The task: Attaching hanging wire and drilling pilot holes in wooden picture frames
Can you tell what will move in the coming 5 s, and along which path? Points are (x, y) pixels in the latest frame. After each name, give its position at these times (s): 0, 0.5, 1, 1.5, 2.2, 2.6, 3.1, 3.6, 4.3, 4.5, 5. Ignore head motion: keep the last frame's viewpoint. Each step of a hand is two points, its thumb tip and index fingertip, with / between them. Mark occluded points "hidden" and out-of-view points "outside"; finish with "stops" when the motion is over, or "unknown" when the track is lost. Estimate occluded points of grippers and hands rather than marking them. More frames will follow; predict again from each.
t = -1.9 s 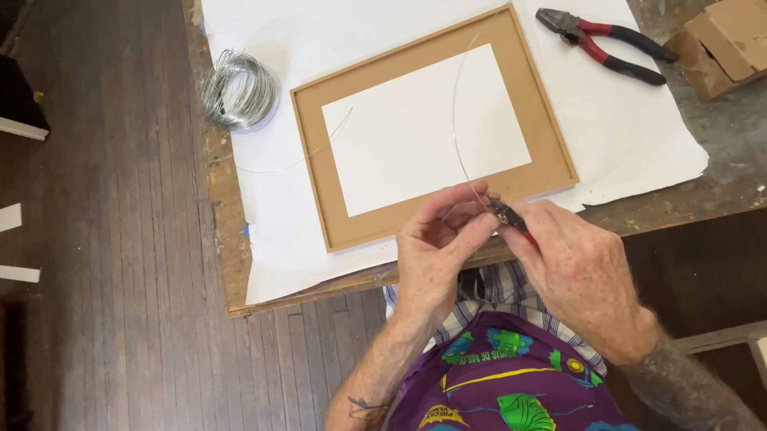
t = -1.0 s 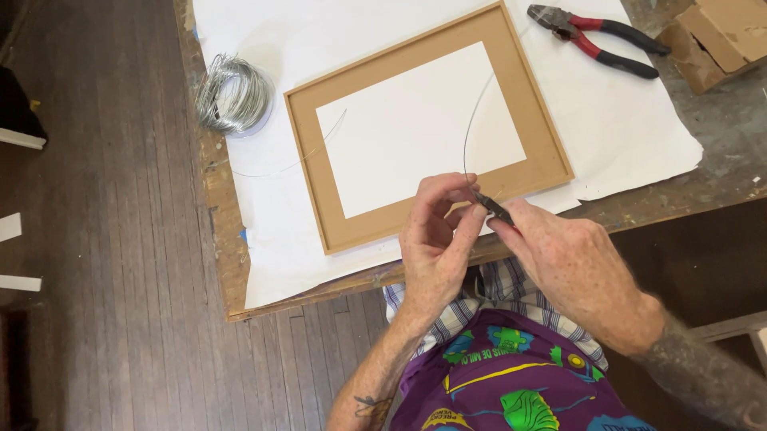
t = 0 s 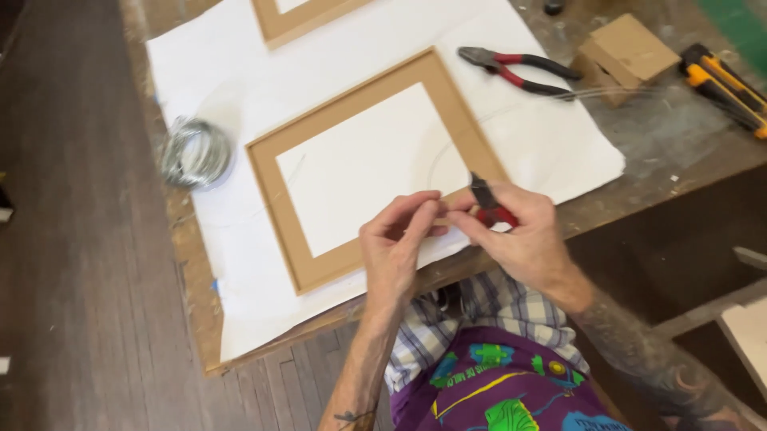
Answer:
small red-handled round-nose pliers: (489, 205) (550, 183) (581, 167) (731, 108) (537, 171) stops
large red-and-black combination pliers: (515, 68) (515, 68) (515, 68) (515, 68) (515, 68) (507, 42) (490, 128) (507, 129) (478, 177) (479, 152) (454, 143)
cut length of thin silver wire: (433, 162) (398, 99) (496, 103) (427, 125) (400, 121) (404, 125) (480, 105) (507, 107) (487, 149) (509, 154) (600, 224)
left hand: (437, 205)/(438, 192) (460, 204)/(459, 192) (501, 216)/(498, 204) (466, 204)/(464, 193) (430, 205)/(430, 189) (422, 191)/(423, 174) (444, 194)/(447, 180) (428, 201)/(428, 195) (394, 169)/(392, 169) (395, 173)/(394, 175) (429, 193)/(430, 187)
right hand: (447, 217)/(448, 200) (483, 203)/(485, 197) (510, 196)/(510, 197) (663, 124)/(683, 148) (552, 125)/(550, 99) (513, 56)/(515, 53) (447, 152)/(452, 132) (460, 140)/(476, 120) (458, 182)/(444, 191) (441, 154)/(444, 146) (420, 135)/(428, 124)

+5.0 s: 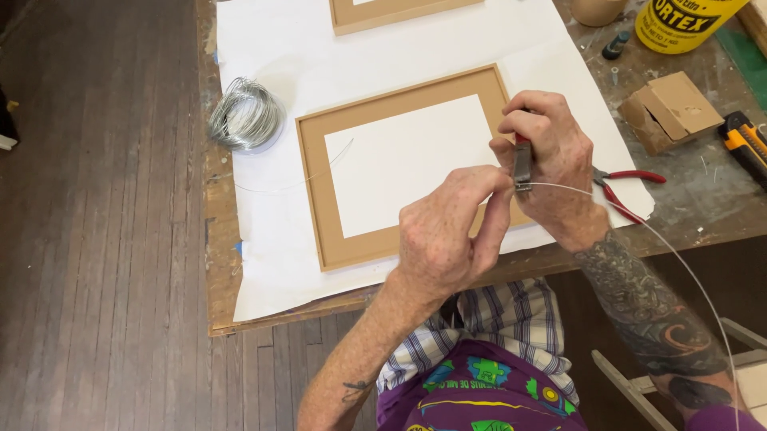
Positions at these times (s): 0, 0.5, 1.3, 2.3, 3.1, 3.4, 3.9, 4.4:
large red-and-black combination pliers: (523, 150) (527, 154) (533, 162) (522, 175) (520, 183) (522, 184) (568, 76) (552, 75)
cut length of thin silver wire: (665, 243) (663, 235) (674, 250) (675, 235) (672, 249) (680, 235) (633, 203) (492, 182)
left hand: (505, 187)/(514, 179) (513, 193)/(525, 183) (529, 207)/(530, 195) (516, 231)/(525, 221) (510, 220)/(515, 228) (508, 227)/(512, 234) (411, 170)/(420, 183) (324, 194)/(338, 198)
right hand: (492, 136)/(501, 127) (496, 132)/(506, 132) (482, 132)/(508, 148) (468, 143)/(494, 162) (459, 155)/(487, 160) (470, 150)/(499, 177) (535, 80)/(566, 105) (537, 58)/(572, 40)

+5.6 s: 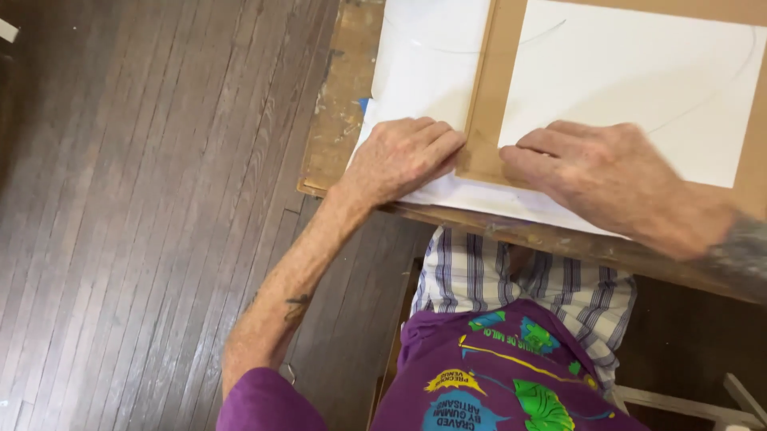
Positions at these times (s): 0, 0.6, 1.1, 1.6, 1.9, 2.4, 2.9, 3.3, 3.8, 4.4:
cut length of thin silver wire: (671, 120) (647, 121) (634, 100) (641, 96) (634, 168) (613, 180) (619, 176) (608, 178) stops
left hand: (462, 149)/(452, 144) (459, 162)/(456, 139) (458, 161)/(465, 139) (469, 171)/(462, 142) (468, 175)/(462, 142) (457, 180)/(462, 143) stops
right hand: (540, 160)/(510, 153) (527, 174)/(506, 159) (530, 167)/(503, 159) (533, 162)/(529, 152) (673, 178)/(672, 175) outside/(764, 193) outside (762, 203)/outside stops

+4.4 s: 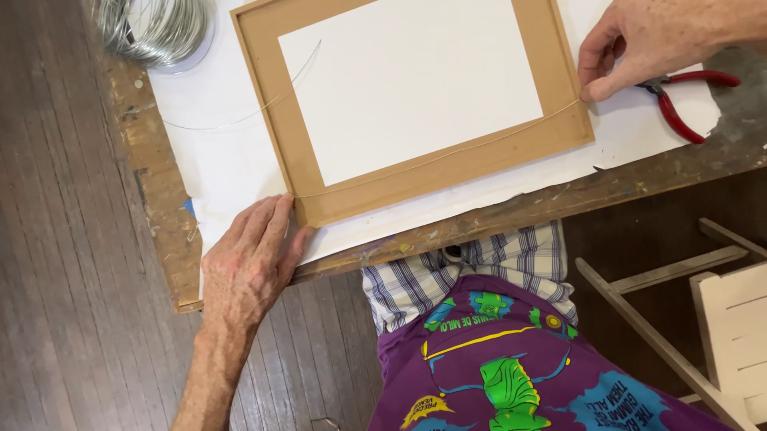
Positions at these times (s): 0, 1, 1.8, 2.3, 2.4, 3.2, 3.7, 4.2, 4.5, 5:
cut length of thin silver wire: (443, 156) (442, 156) (443, 156) (445, 146) (446, 146) (446, 154) (445, 153) (445, 153) (445, 153) (470, 69)
left hand: (308, 227)/(287, 197) (308, 225)/(287, 197) (309, 224)/(288, 195) (312, 220)/(291, 195) (313, 221)/(290, 193) (310, 220)/(290, 195) (310, 222)/(289, 194) (311, 221)/(291, 193) (312, 222)/(290, 194) (351, 242)/(353, 232)
right hand: (590, 96)/(598, 97) (588, 95)/(596, 98) (591, 89)/(603, 93) (596, 86)/(602, 90) (596, 86)/(602, 91) (594, 89)/(599, 91) (594, 87)/(603, 92) (595, 87)/(609, 86) (593, 94)/(613, 93) outside

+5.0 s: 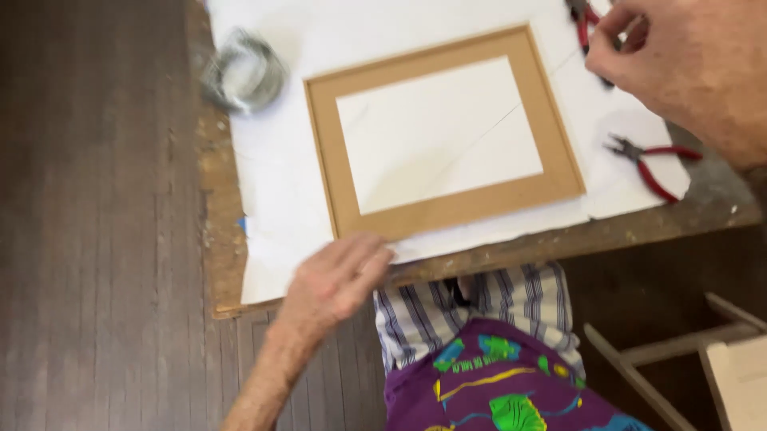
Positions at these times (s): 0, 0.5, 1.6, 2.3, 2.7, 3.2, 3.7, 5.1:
small red-handled round-nose pliers: (650, 162) (650, 162) (596, 182) (591, 211) (584, 217) (572, 213) (568, 178) (519, 172)
cut length of thin silver wire: (485, 134) (516, 59) (631, 68) (650, 110) (656, 124) (656, 106) (653, 93) (669, 221)
left hand: (380, 264)/(385, 253) (544, 159)/(546, 105) (592, 196)/(605, 140) (584, 224)/(604, 166) (585, 228)/(606, 169) (568, 219)/(586, 158) (565, 190)/(532, 148) (535, 172)/(522, 192)
right hand: (591, 38)/(609, 60) (563, 151)/(567, 138) (597, 199)/(591, 163) (589, 223)/(594, 185) (578, 231)/(583, 190) (576, 228)/(571, 185) (582, 176)/(614, 110) (563, 118)/(553, 124)

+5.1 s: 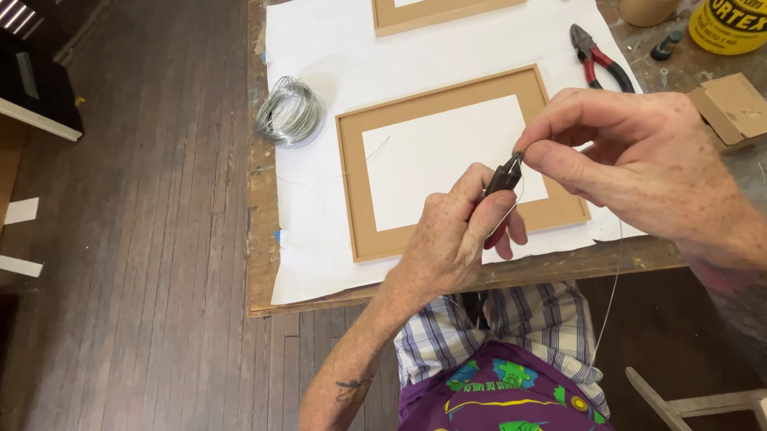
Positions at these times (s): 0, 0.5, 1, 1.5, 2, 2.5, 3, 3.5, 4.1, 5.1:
small red-handled round-nose pliers: (499, 195) (489, 181) (474, 168) (464, 158) (464, 164) (429, 164) (467, 194) (494, 214) (483, 199) (492, 195)
cut length of thin silver wire: (621, 239) (611, 236) (563, 154) (583, 147) (516, 121) (542, 152) (583, 189) (618, 210) (596, 219) (603, 200)
left hand: (507, 195)/(500, 212) (494, 180)/(498, 212) (480, 171)/(485, 203) (463, 171)/(476, 193) (471, 173)/(477, 193) (430, 175)/(452, 195) (474, 201)/(478, 223) (498, 222)/(498, 248) (487, 201)/(492, 235) (495, 199)/(500, 232)
right hand: (528, 151)/(521, 155) (513, 141)/(509, 150) (533, 144)/(553, 116) (587, 157)/(598, 178) (505, 150)/(519, 146) (590, 176)/(591, 135) (566, 169)/(544, 144) (501, 132)/(481, 132) (548, 205)/(535, 187) (512, 176)/(506, 165)

